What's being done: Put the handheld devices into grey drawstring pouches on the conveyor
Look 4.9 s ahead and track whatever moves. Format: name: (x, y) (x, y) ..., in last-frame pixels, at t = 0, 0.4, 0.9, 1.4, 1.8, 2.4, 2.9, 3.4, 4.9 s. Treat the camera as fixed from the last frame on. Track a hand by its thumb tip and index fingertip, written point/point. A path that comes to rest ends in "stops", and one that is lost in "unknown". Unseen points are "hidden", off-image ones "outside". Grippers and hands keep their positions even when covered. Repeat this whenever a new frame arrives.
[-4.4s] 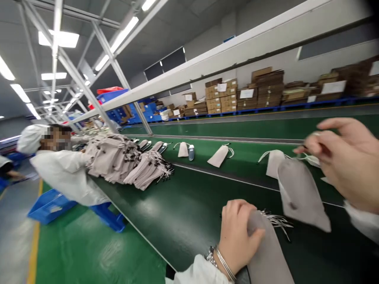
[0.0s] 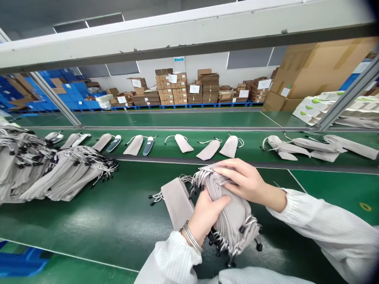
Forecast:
bundle of grey pouches: (228, 213) (227, 216) (226, 218) (222, 218) (222, 218) (214, 224) (139, 201) (103, 187) (111, 187)
thin stack of grey pouches: hidden hidden hidden hidden hidden hidden hidden (71, 209) (75, 202)
grey drawstring pouch: (178, 202) (178, 202) (178, 202) (178, 202) (178, 202) (178, 202) (178, 202) (178, 202) (196, 171)
left hand: (230, 196)/(228, 184) (229, 199)/(226, 183) (227, 199)/(222, 181) (223, 199)/(218, 179) (226, 200)/(217, 179) (201, 200)/(206, 181) (125, 189)/(128, 176) (49, 195)/(49, 189) (164, 174)/(162, 169)
right hand: (225, 178)/(214, 171) (227, 178)/(211, 173) (224, 180)/(217, 183) (221, 181)/(214, 175) (223, 181)/(218, 182) (213, 185)/(204, 178) (102, 165)/(99, 156) (89, 206)/(79, 204) (218, 132)/(220, 132)

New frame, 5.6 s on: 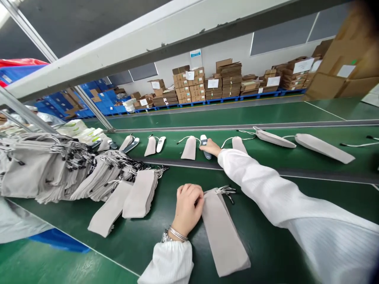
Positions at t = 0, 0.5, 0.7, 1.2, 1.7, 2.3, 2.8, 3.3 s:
blue and white handheld device: (205, 147) (222, 170) (208, 169) hidden hidden hidden hidden hidden
grey drawstring pouch: (224, 233) (225, 229) (223, 221) (224, 205) (254, 149) (259, 150) stops
white handheld device: (160, 144) (160, 144) (160, 144) (160, 144) (160, 144) (187, 146) (218, 157) (229, 165)
left hand: (201, 198)/(203, 202) (217, 197)/(213, 200) (218, 192)/(215, 194) (220, 184)/(215, 186) (206, 190)/(210, 187) (204, 194)/(207, 198) stops
right hand: (200, 148)/(205, 144) (214, 172)/(222, 160) (216, 174)/(218, 179) (225, 176)/(212, 171) (258, 115)/(262, 110) (183, 147)/(189, 140) (215, 152)/(215, 140) (220, 165)/(227, 141)

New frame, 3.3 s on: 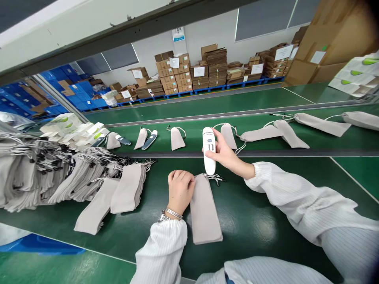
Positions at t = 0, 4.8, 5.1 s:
blue and white handheld device: (150, 140) (150, 140) (219, 138)
left hand: (192, 180)/(194, 183) (198, 182)/(200, 177) (190, 179)/(192, 177)
right hand: (203, 152)/(211, 129) (244, 146)/(240, 142) (212, 136)/(217, 131)

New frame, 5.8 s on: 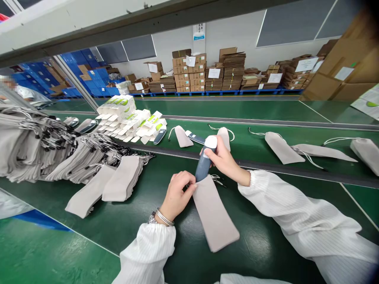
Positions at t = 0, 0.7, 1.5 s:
grey drawstring pouch: (214, 213) (244, 165) (284, 153)
blue and white handheld device: (195, 138) (195, 138) (221, 139)
grey drawstring pouch: hidden (203, 203) (212, 208)
left hand: (195, 184)/(194, 187) (187, 173)/(187, 170) (196, 181)/(194, 185)
right hand: (203, 149)/(207, 142) (293, 119)/(300, 117) (217, 129)/(219, 129)

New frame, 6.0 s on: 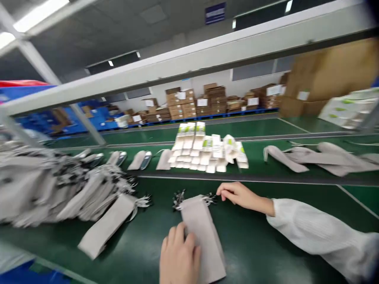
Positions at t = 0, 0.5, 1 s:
blue and white handheld device: (146, 160) (146, 160) (155, 163)
left hand: (190, 244)/(194, 243) (190, 212)/(194, 204) (189, 211)/(191, 207)
right hand: (221, 191)/(217, 195) (153, 169)/(153, 166) (152, 164)/(157, 161)

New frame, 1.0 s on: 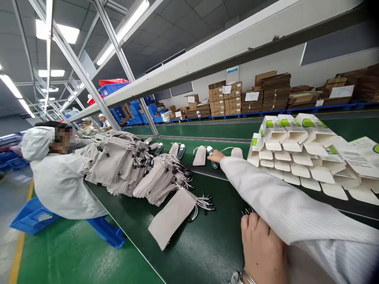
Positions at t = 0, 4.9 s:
left hand: (279, 236)/(283, 232) (280, 245)/(286, 248)

